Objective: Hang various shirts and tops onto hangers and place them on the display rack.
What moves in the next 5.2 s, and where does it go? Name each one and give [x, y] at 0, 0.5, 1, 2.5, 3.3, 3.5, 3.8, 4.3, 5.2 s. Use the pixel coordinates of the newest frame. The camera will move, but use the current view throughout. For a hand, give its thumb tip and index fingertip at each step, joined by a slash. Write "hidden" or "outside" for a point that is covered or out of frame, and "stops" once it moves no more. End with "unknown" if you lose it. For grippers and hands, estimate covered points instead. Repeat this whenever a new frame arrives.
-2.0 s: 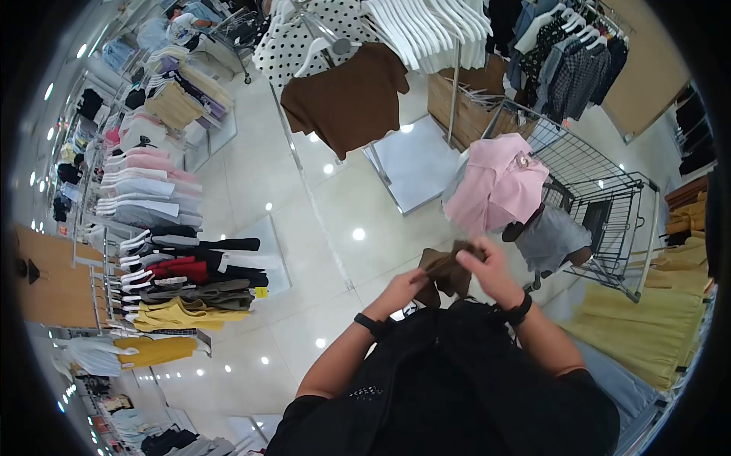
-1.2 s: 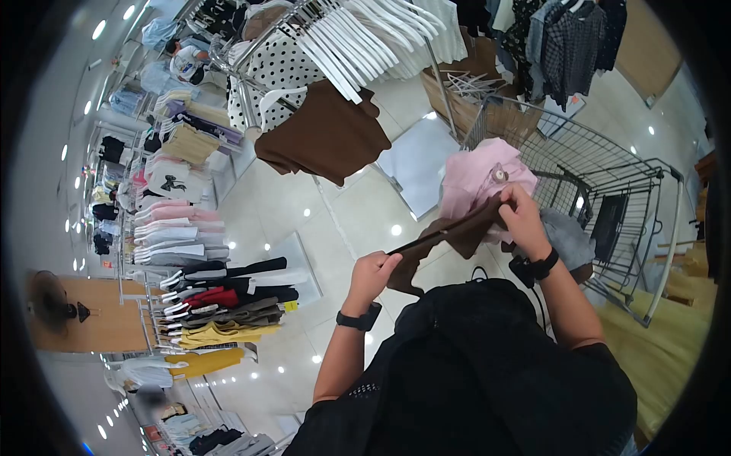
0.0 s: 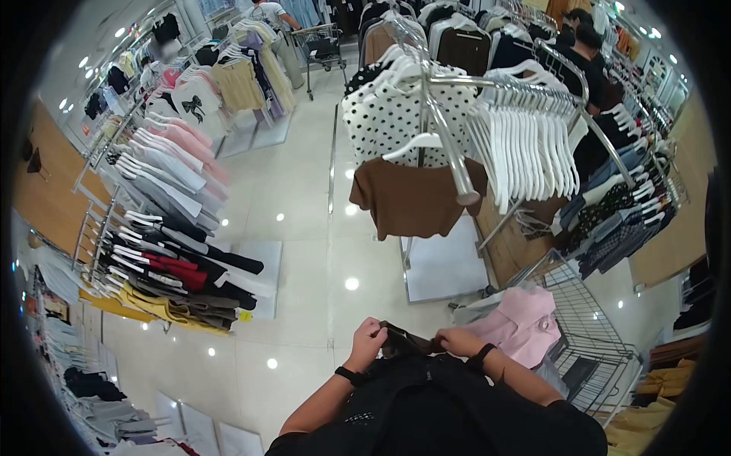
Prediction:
brown top on white hanger: [416, 196] [408, 198] [414, 212] [388, 256] [407, 296] [409, 297] [421, 305] [414, 295] [407, 282]
brown short-sleeved top: [408, 341] [349, 292] [371, 317] [353, 277] [366, 309] [365, 307] [370, 303] [370, 301] [371, 297]
left hand: [385, 327]/[382, 333] [363, 315]/[358, 324] [359, 310]/[352, 324] [355, 226]/[352, 227] [372, 272]/[370, 268] [374, 273]/[372, 269] [377, 279]/[376, 274] [380, 278]/[378, 276] [378, 275]/[376, 269]
right hand: [442, 340]/[437, 335] [436, 166]/[456, 149] [438, 144]/[438, 146] [416, 204]/[407, 202] [431, 200]/[408, 213] [436, 206]/[409, 216] [440, 214]/[413, 228] [432, 212]/[417, 212] [441, 247]/[418, 243]

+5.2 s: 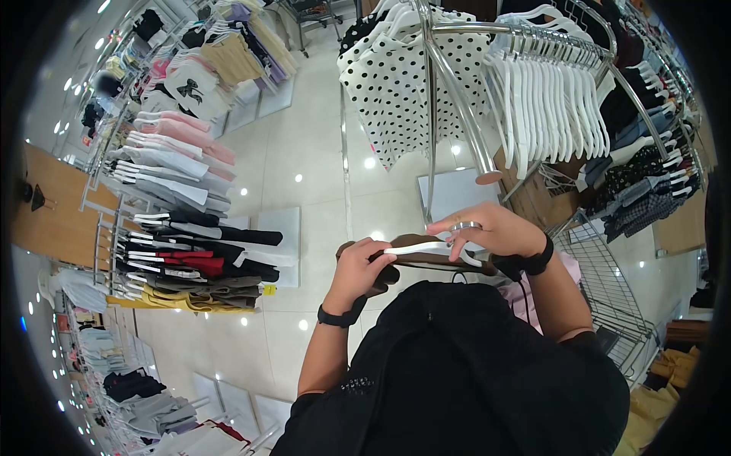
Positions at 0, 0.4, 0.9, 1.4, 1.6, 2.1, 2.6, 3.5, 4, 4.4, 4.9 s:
brown top on white hanger: [425, 258] [435, 272] [429, 248] [424, 158] [411, 146] [427, 154] stops
brown short-sleeved top: [385, 278] [392, 288] [389, 277] [384, 284] [379, 301] [379, 305] [380, 308] [369, 295] [364, 288] [452, 295] [522, 340]
white hanger: hidden hidden hidden hidden hidden hidden hidden [542, 123] [568, 239] [522, 285] [527, 317]
left hand: [392, 254]/[389, 246] [399, 255]/[397, 248] [379, 240]/[374, 227] [368, 282]/[368, 282] [370, 302]/[369, 303] [372, 329]/[370, 329] [376, 320]/[375, 322] [369, 317]/[365, 320] [391, 293]/[391, 296] [458, 265]/[460, 276] [544, 335]/[541, 335]
right hand: [459, 228]/[432, 224] [458, 229]/[441, 228] [463, 154]/[454, 158] [443, 46]/[436, 49] [430, 45]/[425, 46] [469, 69]/[464, 62] [523, 108]/[538, 99] [545, 153]/[548, 154] [541, 283]/[542, 290] [511, 305]/[508, 303] [521, 339]/[531, 330]

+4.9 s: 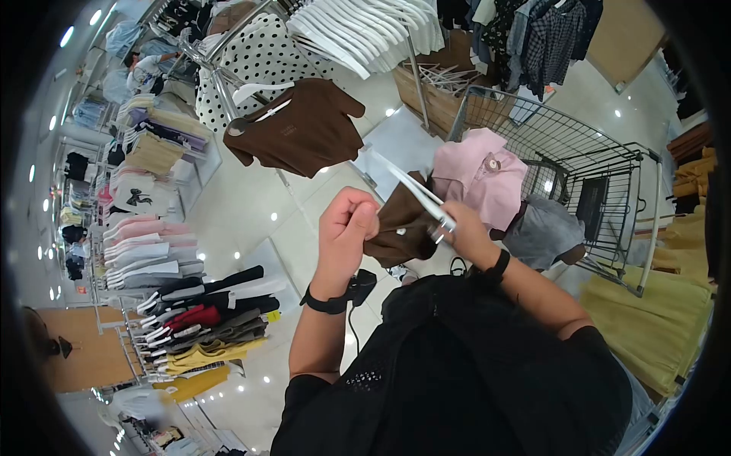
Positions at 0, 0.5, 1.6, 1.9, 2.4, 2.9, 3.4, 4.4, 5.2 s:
brown short-sleeved top: [402, 226] [427, 228] [432, 237] [413, 258] [418, 247] [435, 261] [416, 268] [421, 245] [356, 220]
white hanger: [425, 203] [448, 157] [510, 157] [565, 125] [584, 155] [506, 172] [456, 183] [414, 223] [299, 209]
left hand: [368, 202]/[375, 204] [376, 225]/[377, 216] [400, 225]/[405, 242] [407, 229]/[411, 246] [418, 230]/[422, 242] [457, 228]/[449, 226] [435, 238]/[424, 233] [389, 267]/[385, 254] [329, 209]/[329, 206]
right hand: [436, 228]/[440, 214] [491, 170]/[490, 155] [535, 176]/[533, 167] [604, 145]/[569, 133] [590, 174]/[591, 156] [490, 192]/[505, 178] [470, 233]/[470, 228] [519, 211]/[502, 197] [374, 243]/[363, 218]

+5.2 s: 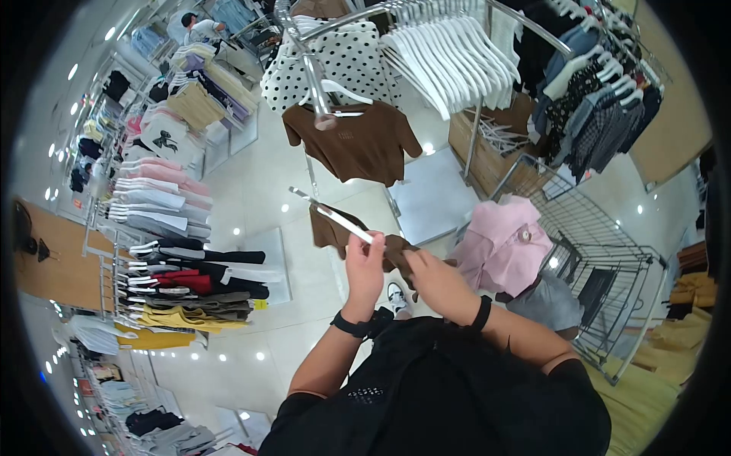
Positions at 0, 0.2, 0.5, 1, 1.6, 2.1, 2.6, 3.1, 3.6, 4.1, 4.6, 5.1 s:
brown short-sleeved top: [386, 249] [359, 225] [379, 194] [357, 147] [336, 153] [348, 169] [327, 170] [354, 160] stops
white hanger: [343, 221] [358, 178] [364, 132] [350, 96] [327, 109] [329, 117] [321, 114] [336, 109] [334, 102] stops
white hanger: hidden hidden hidden hidden hidden hidden hidden hidden hidden hidden [449, 43] [489, 57]
left hand: [378, 234]/[378, 230] [384, 221]/[383, 203] [359, 236]/[363, 232] [320, 304]/[323, 305] [307, 174]/[307, 154] [298, 153]/[298, 150] [299, 136]/[300, 126] [307, 135]/[308, 123] [335, 246]/[337, 246] [322, 313]/[326, 313] [330, 306]/[333, 308] [364, 305]/[365, 307]
right hand: [410, 279]/[408, 254] [438, 218]/[431, 206] [430, 158]/[427, 150] [392, 121]/[391, 113] [332, 97]/[342, 106] [336, 105]/[345, 108] [331, 102]/[337, 105] [353, 104]/[350, 93] [450, 80]/[454, 75] [451, 75]/[461, 78] [453, 58]/[470, 66] [519, 119]/[528, 134]

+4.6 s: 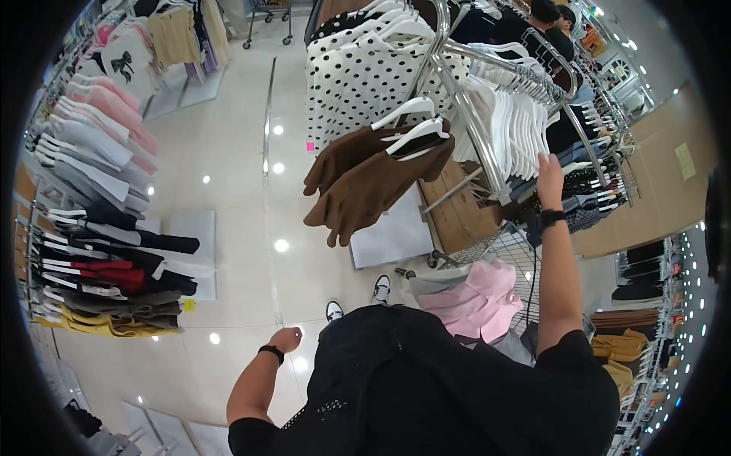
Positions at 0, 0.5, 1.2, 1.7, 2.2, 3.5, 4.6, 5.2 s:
white hanger: [540, 135] [572, 173] [582, 326] [556, 363] [536, 356] [534, 296] [524, 322] [535, 400]
grey top: [521, 344] [521, 344] [521, 344] [521, 344] [510, 349] [510, 337] [437, 389] [433, 422]
left hand: [299, 334]/[299, 334] [330, 333]/[329, 334] [495, 331]/[492, 330] [518, 341]/[512, 330] [514, 336]/[512, 332] [495, 337]/[493, 343] [431, 356]/[429, 361] [438, 393]/[428, 395]
right hand: [540, 150]/[544, 161] [573, 231]/[571, 240] [575, 337]/[570, 340] [548, 363]/[547, 360] [527, 361]/[526, 358] [523, 313]/[516, 312] [526, 335]/[528, 319] [557, 407]/[539, 392]

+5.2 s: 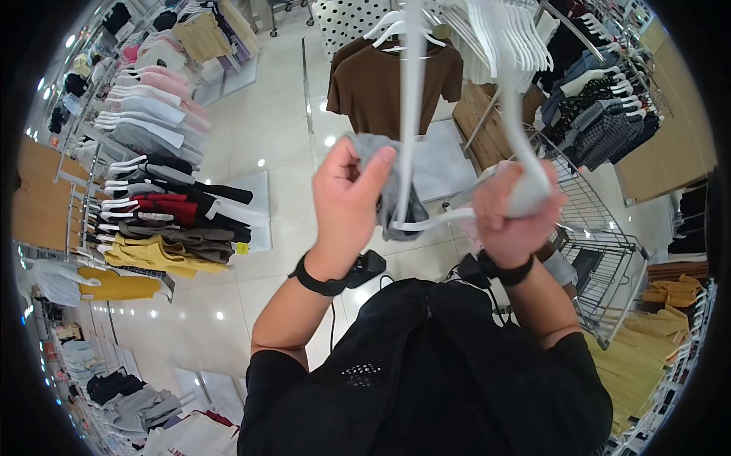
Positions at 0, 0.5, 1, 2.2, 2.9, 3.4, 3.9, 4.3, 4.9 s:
white hanger: [525, 177] [469, 147] [488, 160] [528, 180] [551, 114] [574, 107] [574, 126] [601, 139] [578, 168]
grey top: [388, 188] [383, 189] [414, 210] [486, 176] [508, 183] [537, 208] [517, 181] [518, 188] [511, 189]
left hand: [386, 147]/[381, 156] [299, 116]/[282, 129] [290, 145]/[286, 144] [475, 153]/[474, 135] [461, 140]/[461, 126] [480, 131]/[465, 113] [461, 111]/[444, 112] [478, 138]/[466, 122] [461, 94]/[442, 101]
right hand: [567, 195]/[524, 162] [496, 135]/[472, 148] [496, 151]/[490, 167] [522, 143]/[507, 134] [569, 122]/[568, 106] [594, 105]/[595, 120] [578, 132]/[577, 126] [605, 146]/[602, 121] [587, 181]/[580, 153]

